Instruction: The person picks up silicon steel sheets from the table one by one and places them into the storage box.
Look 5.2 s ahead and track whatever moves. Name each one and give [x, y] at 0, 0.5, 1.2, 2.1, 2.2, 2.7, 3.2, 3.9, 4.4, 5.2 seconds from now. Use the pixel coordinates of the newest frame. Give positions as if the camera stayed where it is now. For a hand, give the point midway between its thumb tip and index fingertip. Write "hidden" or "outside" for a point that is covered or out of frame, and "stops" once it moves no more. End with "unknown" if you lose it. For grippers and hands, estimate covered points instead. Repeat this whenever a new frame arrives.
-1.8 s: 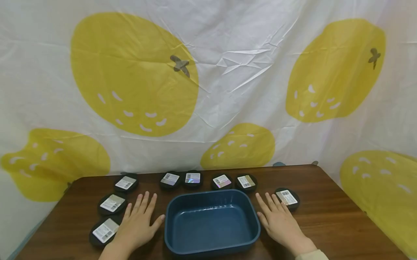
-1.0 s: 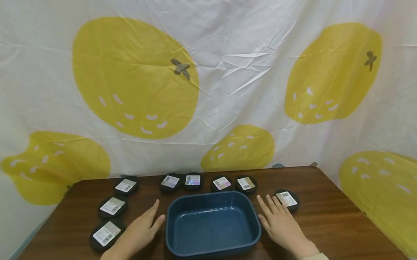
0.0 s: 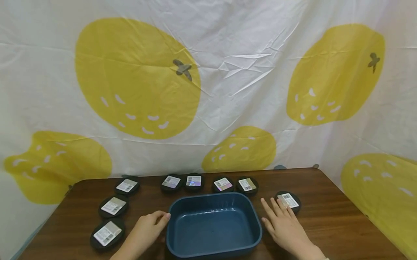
right hand: [255, 203] [257, 206] [264, 204] [274, 201] [275, 201] [279, 199] [282, 198] [283, 197] [281, 197] [280, 197]

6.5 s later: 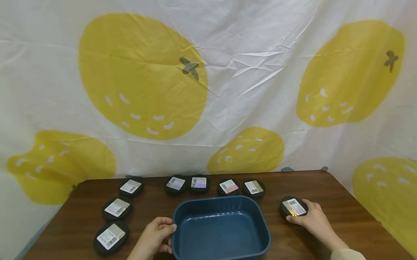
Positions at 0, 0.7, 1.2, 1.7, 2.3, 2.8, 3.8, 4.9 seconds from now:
round black labeled disc: [294, 208] [291, 203] [288, 198] [284, 197] [276, 197] [265, 198] [247, 210] [240, 219]
right hand: [286, 202] [283, 197] [280, 193] [276, 192] [269, 193] [259, 194] [243, 205] [237, 214]

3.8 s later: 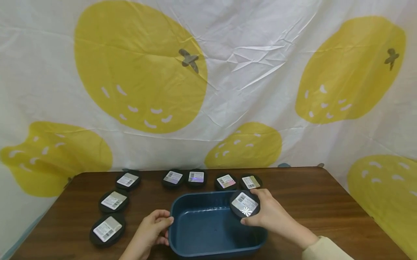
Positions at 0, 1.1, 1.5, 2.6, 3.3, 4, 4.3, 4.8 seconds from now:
round black labeled disc: [244, 205] [237, 214] [235, 214] [232, 222] [232, 225] stops
right hand: [240, 200] [234, 209] [231, 210] [230, 219] [231, 224] [231, 225] [231, 224] [227, 216]

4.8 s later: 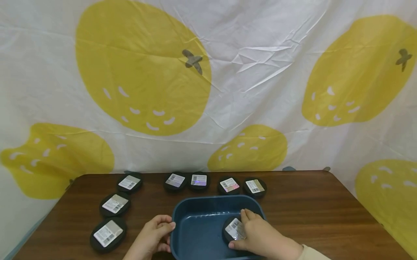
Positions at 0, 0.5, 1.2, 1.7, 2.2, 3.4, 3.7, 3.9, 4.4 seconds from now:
right hand: [231, 222] [231, 216] [243, 212] [257, 207] [267, 202] [265, 192] [262, 191] [261, 190] [258, 186]

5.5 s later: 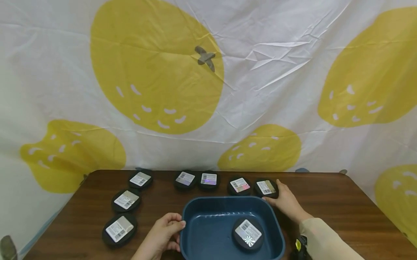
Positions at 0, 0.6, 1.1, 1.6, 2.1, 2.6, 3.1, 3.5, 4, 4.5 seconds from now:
round black labeled disc: [266, 188] [266, 188] [266, 188] [265, 188] [267, 189] [272, 190] [273, 191] [277, 191] [280, 189] [273, 195]
right hand: [263, 185] [262, 184] [261, 185] [260, 185] [262, 185] [267, 186] [267, 186] [271, 185] [274, 184] [268, 189]

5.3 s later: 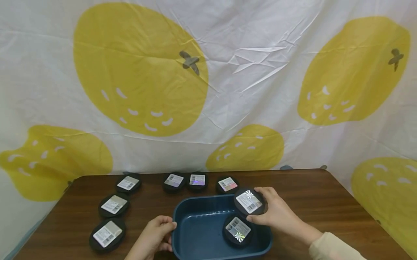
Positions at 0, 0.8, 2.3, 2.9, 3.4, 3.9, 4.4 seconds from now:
round black labeled disc: [249, 202] [240, 215] [240, 220] [239, 223] stops
right hand: [244, 198] [237, 209] [236, 214] [235, 216] [235, 217] stops

